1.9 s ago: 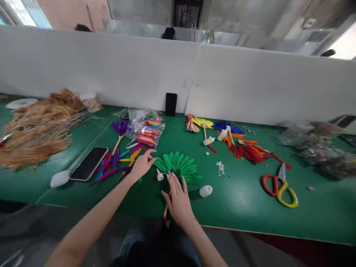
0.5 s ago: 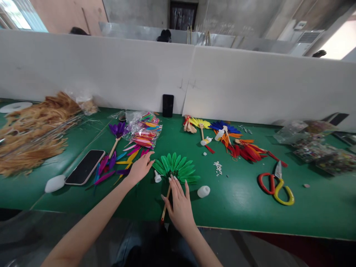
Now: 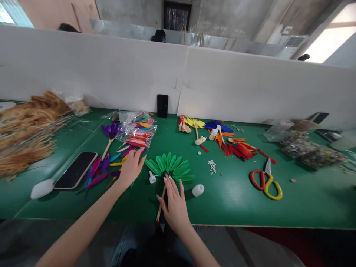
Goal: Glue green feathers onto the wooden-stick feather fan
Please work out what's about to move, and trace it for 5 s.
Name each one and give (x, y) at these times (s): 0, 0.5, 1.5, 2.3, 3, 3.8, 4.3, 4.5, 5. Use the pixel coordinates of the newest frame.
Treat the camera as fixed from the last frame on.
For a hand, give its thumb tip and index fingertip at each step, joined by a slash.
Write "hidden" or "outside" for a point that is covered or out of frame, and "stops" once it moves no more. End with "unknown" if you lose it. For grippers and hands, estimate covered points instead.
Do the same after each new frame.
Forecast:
white plastic glue bottle: (198, 191) (198, 191) (198, 194) (164, 208) (169, 210) (171, 209) (173, 213) (171, 217) (172, 211)
white nozzle cap with tether: (152, 178) (152, 178) hidden (156, 187) (161, 193) (165, 191) (170, 193) stops
left hand: (145, 157)/(144, 150) (157, 184)/(154, 167) (153, 178)/(151, 167) (155, 185)/(159, 179) (163, 204)/(154, 163) (168, 197)/(161, 166) (170, 196)/(172, 171) (175, 208)/(175, 173) (164, 208)/(165, 164)
right hand: (160, 196)/(163, 179) (177, 211)/(175, 203) (191, 194)/(196, 191) (155, 213)/(157, 215) (163, 213)/(165, 214) (163, 214)/(161, 213) (158, 218)/(160, 221) (154, 225)/(152, 215) (158, 215)/(156, 205)

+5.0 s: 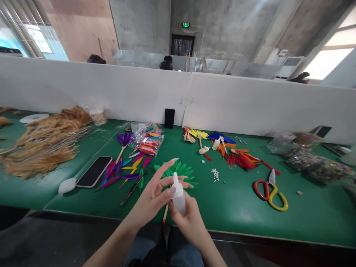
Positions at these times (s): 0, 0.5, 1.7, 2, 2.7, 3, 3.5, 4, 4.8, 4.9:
white plastic glue bottle: (179, 202) (178, 209) (177, 210) (176, 203) (176, 216) (179, 206) (182, 211) (173, 219) (174, 232) (175, 231)
white nozzle cap with tether: (177, 186) (175, 193) (173, 194) (174, 186) (172, 198) (177, 194) (174, 203) (168, 215) (170, 227) (170, 226)
left hand: (175, 189)/(175, 161) (179, 200)/(170, 164) (180, 203)/(183, 191) (178, 192)/(175, 167) (191, 206)/(195, 176) (178, 187)/(181, 164) (167, 191)/(161, 200) (162, 206)/(153, 218) (167, 217)/(158, 225) (168, 216)/(157, 226)
right hand: (168, 203)/(166, 197) (168, 212)/(164, 199) (168, 215)/(164, 202) (167, 205)/(167, 204) (167, 222)/(162, 202) (168, 209)/(168, 206) (169, 214)/(174, 209) (164, 227)/(163, 208) (161, 237)/(162, 235) (163, 235)/(164, 234)

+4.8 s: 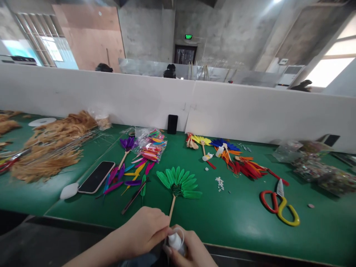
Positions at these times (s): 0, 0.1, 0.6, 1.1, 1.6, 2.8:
white plastic glue bottle: (179, 245) (179, 244) (182, 242) (181, 240) (182, 247) (185, 254)
white nozzle cap with tether: (174, 240) (174, 238) (176, 236) (176, 234) (178, 242) (178, 249)
left hand: (171, 229)/(161, 238) (172, 228)/(161, 238) (169, 228)/(159, 239) (170, 222)/(158, 235) (172, 234)/(162, 246) (170, 243)/(162, 252)
right hand: (165, 251)/(165, 248) (166, 249)/(168, 248) (169, 245)/(173, 245) (173, 242)/(171, 238) (170, 254)/(174, 252) outside/(175, 256)

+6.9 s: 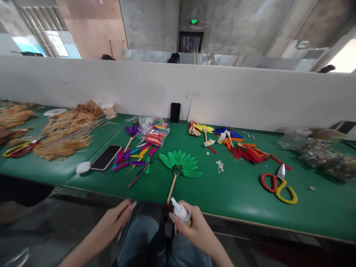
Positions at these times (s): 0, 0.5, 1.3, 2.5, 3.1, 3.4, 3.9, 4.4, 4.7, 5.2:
white plastic glue bottle: (184, 216) (183, 214) (176, 217) (183, 197) (184, 197) (185, 198) (182, 200) (183, 204) (179, 205) (176, 209)
white nozzle cap with tether: (177, 208) (178, 207) (170, 212) (182, 184) (185, 179) (184, 180) (182, 181) (183, 185) (175, 199) (171, 204)
right hand: (172, 218)/(176, 222) (173, 215)/(175, 215) (171, 219)/(174, 219) (180, 189)/(176, 198) (187, 180)/(178, 191) (188, 178)/(179, 192) (184, 182)/(176, 194) (185, 187)/(178, 200) (175, 202)/(177, 215) (174, 201)/(178, 217)

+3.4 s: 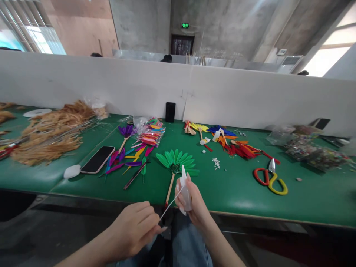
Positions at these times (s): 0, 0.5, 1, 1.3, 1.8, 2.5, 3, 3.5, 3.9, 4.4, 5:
white plastic glue bottle: (186, 195) (184, 198) (185, 201) (181, 203) (177, 207) (177, 197) (168, 226) (169, 218) (170, 213) (183, 192) (182, 189)
white nozzle cap with tether: (184, 177) (182, 178) (184, 182) (175, 196) (171, 202) (173, 193) (164, 224) (165, 217) (165, 211) (178, 190) (178, 189)
left hand: (157, 222)/(155, 231) (139, 200)/(131, 219) (140, 192)/(132, 209) (155, 183)/(144, 200) (170, 182)/(153, 202) (169, 175)/(167, 191) (179, 181)/(187, 206) (192, 206)/(210, 227) (175, 174)/(188, 189) (173, 181)/(166, 193) (173, 189)/(165, 193)
right hand: (188, 175)/(180, 190) (185, 179)/(177, 192) (186, 184)/(179, 197) (177, 200)/(178, 213) (175, 199)/(180, 215) (179, 189)/(177, 204) (171, 212)/(169, 226) (174, 225)/(168, 239) (175, 203)/(172, 214) (185, 186)/(183, 193) (185, 182)/(185, 191)

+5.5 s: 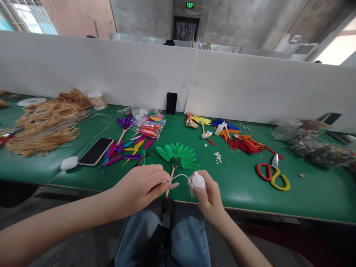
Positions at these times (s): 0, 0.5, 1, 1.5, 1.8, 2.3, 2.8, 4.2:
white plastic glue bottle: (198, 184) (203, 202) (200, 200) (200, 174) stops
white nozzle cap with tether: (197, 179) (204, 200) (204, 197) (202, 171) stops
left hand: (170, 183)/(167, 188) (167, 197)/(167, 193) (171, 204)/(171, 203) (171, 189)/(174, 181) (190, 184)/(190, 176) (190, 180)/(189, 175) (184, 175)/(184, 179) (170, 172)/(171, 176)
right hand: (198, 183)/(190, 186) (202, 222)/(188, 193) (204, 213)/(189, 192) (199, 172)/(198, 169) (196, 175)/(197, 168) (230, 150)/(231, 152) unknown

